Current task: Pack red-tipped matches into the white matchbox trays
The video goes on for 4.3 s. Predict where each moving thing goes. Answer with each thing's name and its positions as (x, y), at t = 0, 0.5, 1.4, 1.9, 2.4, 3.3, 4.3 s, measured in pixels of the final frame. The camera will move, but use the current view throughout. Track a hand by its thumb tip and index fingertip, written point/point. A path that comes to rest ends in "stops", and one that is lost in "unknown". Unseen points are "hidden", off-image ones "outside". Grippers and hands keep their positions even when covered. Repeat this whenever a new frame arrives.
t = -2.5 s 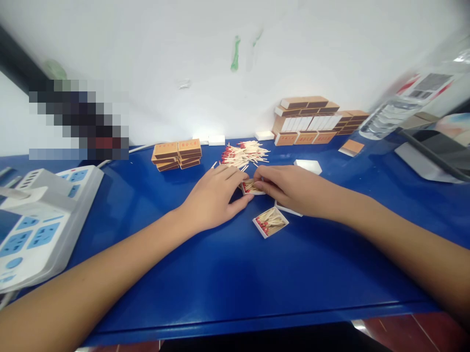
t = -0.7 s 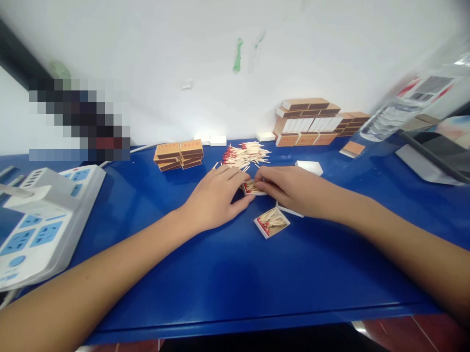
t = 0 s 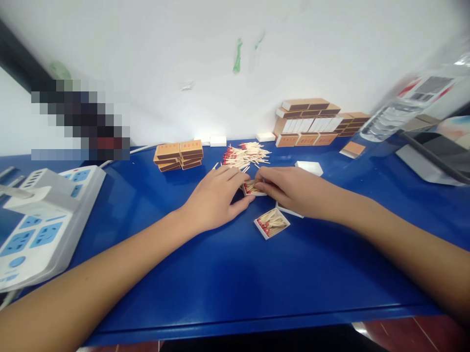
right hand: (257, 184)/(263, 191) (257, 184)/(263, 191) (256, 185)/(264, 192) (255, 186)/(265, 192) (270, 160)/(274, 168) (245, 154)/(245, 156) (341, 109)/(349, 121)

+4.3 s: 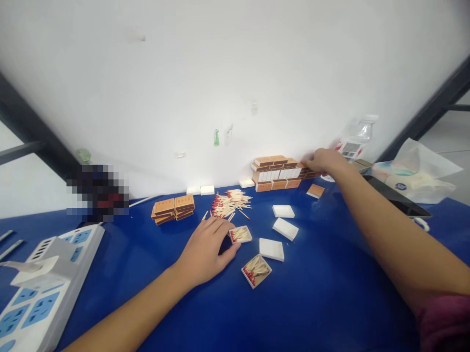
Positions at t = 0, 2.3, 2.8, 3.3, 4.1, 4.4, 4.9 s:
bunch of orange matchbox sleeves: (308, 169) (312, 161) (323, 152) (315, 168) (318, 196) stops
right hand: (303, 161)/(312, 169) (299, 161)/(312, 164) (306, 156)/(316, 160) (305, 172)/(319, 172) unknown

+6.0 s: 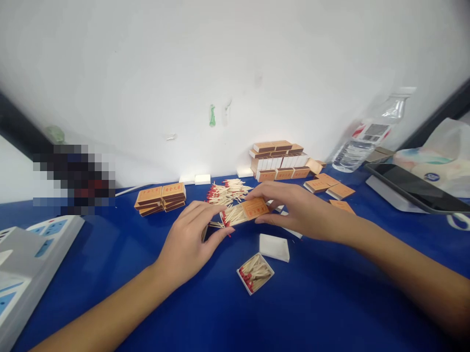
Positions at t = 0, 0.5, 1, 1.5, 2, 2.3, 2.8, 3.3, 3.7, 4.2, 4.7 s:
white tray of matches: (234, 216) (222, 201) (217, 197) (223, 203) (224, 205) (233, 215) (223, 205) (226, 206) (233, 217) (223, 205) (222, 207)
orange matchbox sleeve: (256, 207) (261, 210) (265, 209) hidden hidden hidden hidden hidden hidden hidden hidden
pair of red-tipped matches: hidden (220, 227) (220, 227) (231, 227) (236, 226) (236, 226) (236, 226) (236, 226) (235, 224) (234, 223) (238, 227)
left hand: (231, 229)/(230, 208) (220, 213)/(216, 198) (216, 207)/(210, 193) (223, 214)/(219, 200) (225, 216)/(219, 201) (233, 224)/(230, 206) (223, 213)/(219, 199) (226, 216)/(221, 203) (232, 226)/(229, 209) (221, 214)/(217, 200) (220, 212)/(217, 199)
right hand: (257, 219)/(248, 203) (258, 214)/(254, 208) (222, 226)/(229, 228) (237, 222)/(243, 226) (247, 204)/(243, 204) (234, 206)/(236, 207) (241, 212)/(244, 214) (244, 212)/(249, 216) (241, 212)/(242, 217) (239, 221)/(247, 223) (247, 216)/(233, 224)

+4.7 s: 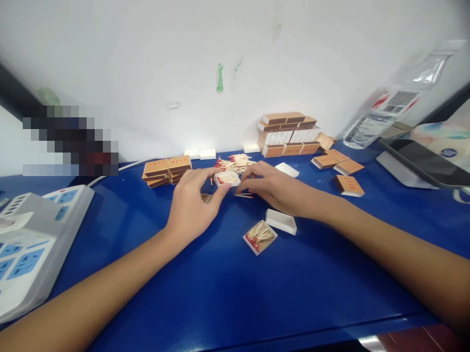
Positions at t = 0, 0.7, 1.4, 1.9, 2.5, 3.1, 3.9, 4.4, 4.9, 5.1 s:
white tray of matches: (228, 179) (226, 177) (227, 178) (227, 179) (229, 179) (232, 182) (239, 196) (228, 182) (224, 179) (225, 178)
white tray of matches: (260, 237) (260, 237) (260, 237) (260, 237) (260, 237) (260, 237) (260, 237) (260, 237) (260, 240) (277, 255)
orange matchbox sleeve: hidden hidden hidden hidden hidden hidden hidden (261, 200) (276, 179) (276, 179)
pair of red-tipped matches: (245, 196) (247, 207) (221, 233) stops
left hand: (226, 184)/(223, 171) (226, 182)/(222, 170) (227, 182)/(223, 170) (227, 183)/(223, 171) (229, 185)/(224, 171) (231, 187)/(227, 174) (243, 205)/(242, 188) (231, 191)/(228, 175) (226, 187)/(223, 172) (226, 186)/(223, 172)
right hand: (252, 188)/(238, 196) (248, 196)/(244, 200) (248, 200)/(250, 205) (247, 200)/(250, 204) (247, 201)/(250, 204) (247, 201)/(252, 204) (248, 199)/(260, 203) (244, 204)/(256, 207) (246, 228)/(248, 226) (253, 236)/(252, 225)

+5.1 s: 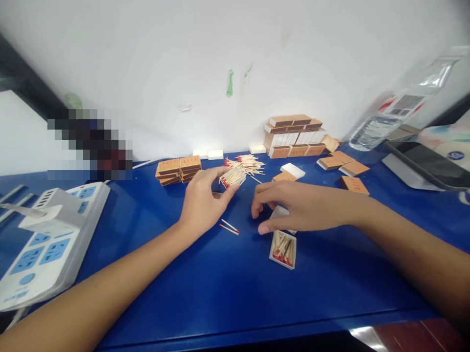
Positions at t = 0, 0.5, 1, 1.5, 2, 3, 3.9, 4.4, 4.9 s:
white tray of matches: (233, 177) (233, 179) (234, 180) (235, 185) (235, 187) (240, 185) stops
white tray of matches: (283, 249) (281, 242) (257, 207) (260, 195) (261, 188) (259, 183) (254, 186) stops
left hand: (234, 184)/(232, 171) (235, 186)/(232, 172) (236, 187)/(234, 175) (238, 191)/(234, 179) (236, 192)/(233, 180) (240, 194)/(240, 178) stops
right hand: (260, 231)/(259, 221) (285, 257)/(275, 243) (252, 221)/(253, 204) (256, 202)/(262, 193) (258, 193)/(261, 186) (260, 181)/(264, 185) (260, 186)/(256, 186) stops

